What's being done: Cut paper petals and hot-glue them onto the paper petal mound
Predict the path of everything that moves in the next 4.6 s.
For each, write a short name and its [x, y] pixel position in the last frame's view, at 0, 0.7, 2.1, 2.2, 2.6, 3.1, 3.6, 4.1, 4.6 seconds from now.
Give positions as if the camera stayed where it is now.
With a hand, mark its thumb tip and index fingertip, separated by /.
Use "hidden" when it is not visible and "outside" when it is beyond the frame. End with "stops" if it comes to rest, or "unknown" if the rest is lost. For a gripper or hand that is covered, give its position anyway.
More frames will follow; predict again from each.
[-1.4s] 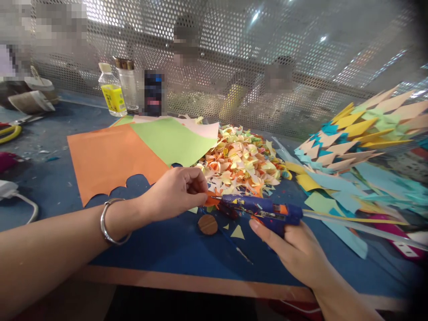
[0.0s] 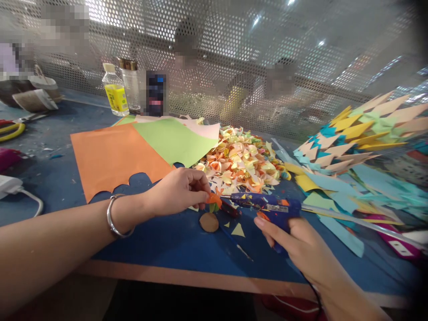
blue hot glue gun: [269, 206] [282, 208] [281, 222] stops
small orange paper piece: [215, 199] [216, 196] [222, 203] [224, 205] [226, 207] [223, 205] [223, 215] [220, 211] [220, 211]
dark red thread snips: [229, 209] [229, 209] [229, 209] [229, 209] [229, 209] [229, 209] [229, 209] [229, 209] [219, 202]
left hand: [210, 198]/[208, 197] [214, 197]/[210, 195] [229, 209]/[223, 207] [231, 210]/[221, 210] [231, 207]/[215, 209] [227, 195]/[216, 204] [196, 170]/[199, 171] [190, 178]/[189, 180] [188, 186]/[187, 180]
right hand: [256, 218]/[273, 246] [271, 210]/[283, 231] [226, 214]/[227, 224] [227, 213]/[227, 222] [227, 211]/[225, 221] [230, 211]/[229, 220] [227, 218]/[234, 232] [229, 219]/[236, 232] [233, 215]/[234, 220]

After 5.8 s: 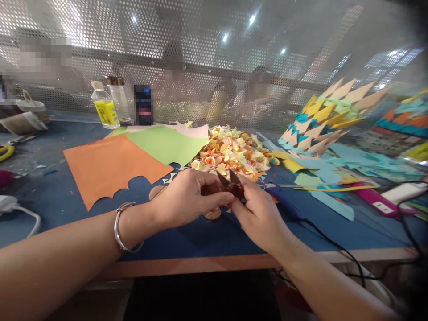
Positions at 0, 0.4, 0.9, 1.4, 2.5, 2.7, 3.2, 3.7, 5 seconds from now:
dark red thread snips: [233, 185] [284, 188] [296, 205] [329, 186] [321, 188] [311, 188] [292, 179] [270, 164] [227, 165]
light green paper strip: [193, 192] [193, 192] [193, 192] [193, 192] [193, 192] [193, 192] [193, 192] [193, 192] [215, 169]
left hand: [233, 196]/[227, 203] [197, 167]/[201, 160] [195, 168]/[200, 167] [240, 189]/[253, 181] [225, 160]/[232, 160] [218, 176]/[222, 177] [206, 156]/[208, 160] [199, 185]/[201, 177] [212, 170]/[209, 165]
right hand: [226, 191]/[223, 192] [270, 194]/[275, 194] [280, 206]/[287, 204] [304, 193]/[303, 192] [300, 192]/[300, 194] [292, 194]/[294, 194] [277, 184]/[281, 185] [255, 171]/[262, 177] [217, 169]/[216, 167]

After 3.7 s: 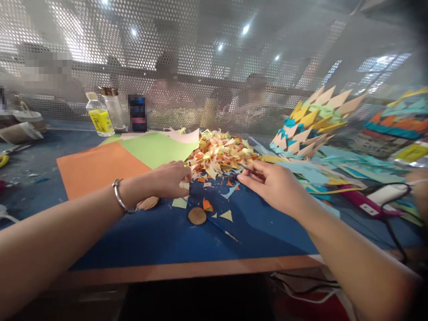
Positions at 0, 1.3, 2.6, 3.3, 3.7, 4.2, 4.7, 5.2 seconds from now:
dark red thread snips: [251, 170] [213, 171] [216, 163] [209, 163] [205, 165] [204, 166] [205, 169] [205, 170]
light green paper strip: [181, 198] [198, 175] [193, 165] [181, 155] [183, 157] [184, 158] stops
left hand: [187, 191]/[190, 183] [197, 177]/[195, 172] [198, 166]/[197, 164] [185, 157]/[184, 157] [185, 158]/[188, 157] [187, 160]/[189, 158] [188, 159]/[190, 158] [190, 160]/[192, 160]
right hand: [239, 177]/[246, 182] [203, 175]/[203, 173] [207, 165]/[212, 169] [206, 169]/[210, 176] [205, 170]/[208, 181] [206, 170]/[210, 183] stops

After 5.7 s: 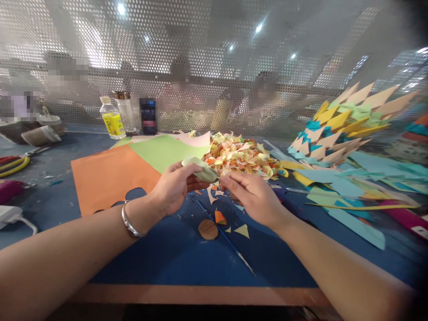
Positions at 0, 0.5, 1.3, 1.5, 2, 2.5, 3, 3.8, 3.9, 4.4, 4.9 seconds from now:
light green paper strip: [201, 169] [202, 172] [202, 174] [203, 175] [205, 176] [205, 177] [209, 179] [210, 181] stops
left hand: [202, 167]/[205, 168] [206, 170]/[208, 170] [210, 172]/[210, 172] [210, 172]/[211, 174] [212, 173]/[212, 175] [213, 175]/[215, 176] [208, 171]/[203, 173] [212, 176]/[210, 175] [212, 176]/[211, 176] [215, 178]/[214, 177] [210, 173]/[213, 180]
right hand: [221, 178]/[225, 195] [220, 179]/[226, 195] [220, 179]/[230, 197] [221, 179]/[232, 198] [220, 180]/[234, 197] [219, 181]/[235, 197] [220, 180]/[236, 197] [221, 180]/[238, 197] [221, 181]/[239, 197] [220, 180]/[237, 198] [220, 181]/[235, 198]

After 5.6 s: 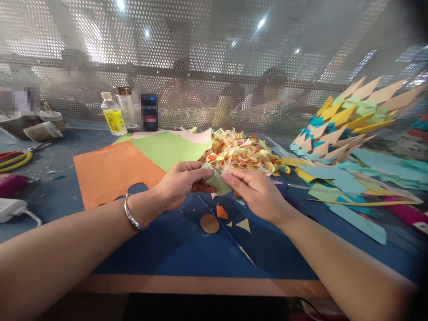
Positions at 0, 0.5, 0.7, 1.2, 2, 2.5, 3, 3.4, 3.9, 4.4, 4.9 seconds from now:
dark red thread snips: [221, 174] [221, 174] [221, 174] [220, 175] [219, 178] [235, 172] [228, 171] [222, 186] [234, 207] stops
light green paper strip: [216, 180] [217, 182] [218, 184] [218, 189] [218, 197] [193, 207] stops
thin green paper sliver: hidden hidden hidden hidden hidden [200, 167] [204, 173] [203, 165] [216, 172] [221, 175] [208, 175]
left hand: [218, 171]/[217, 179] [220, 173]/[220, 179] [221, 175]/[220, 181] [219, 177]/[219, 183] [218, 184]/[218, 188] [200, 182]/[201, 180] [207, 187]/[206, 188] [201, 162]/[198, 166] [214, 174]/[212, 178] [222, 173]/[217, 183] [218, 179]/[211, 175]
right hand: [223, 175]/[239, 193] [221, 176]/[239, 193] [221, 176]/[239, 193] [220, 178]/[239, 194] [219, 180]/[238, 196] [230, 169]/[234, 184] [226, 170]/[231, 185] [216, 188]/[235, 199] [224, 178]/[221, 176] [229, 176]/[226, 180] [220, 187]/[217, 189]

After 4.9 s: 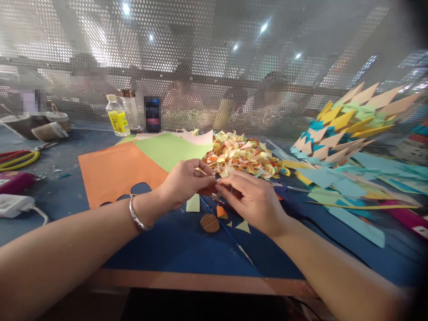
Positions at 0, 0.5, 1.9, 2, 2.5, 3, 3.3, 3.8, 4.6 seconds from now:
thin green paper sliver: [209, 176] [215, 179] [215, 177] [215, 177] [216, 178] [220, 177] stops
left hand: [218, 179]/[211, 176] [219, 188]/[214, 178] [222, 188]/[215, 176] [223, 190]/[216, 177] [220, 192]/[214, 178] [220, 187]/[215, 182] [221, 187]/[217, 183] [222, 186]/[218, 183] [223, 191]/[218, 186]
right hand: [221, 188]/[217, 189] [218, 183]/[219, 186] [219, 182]/[222, 188] [218, 182]/[223, 188] [217, 182]/[222, 188] [222, 178]/[226, 183] [222, 177]/[226, 183] [222, 179]/[225, 186] [221, 182]/[225, 188]

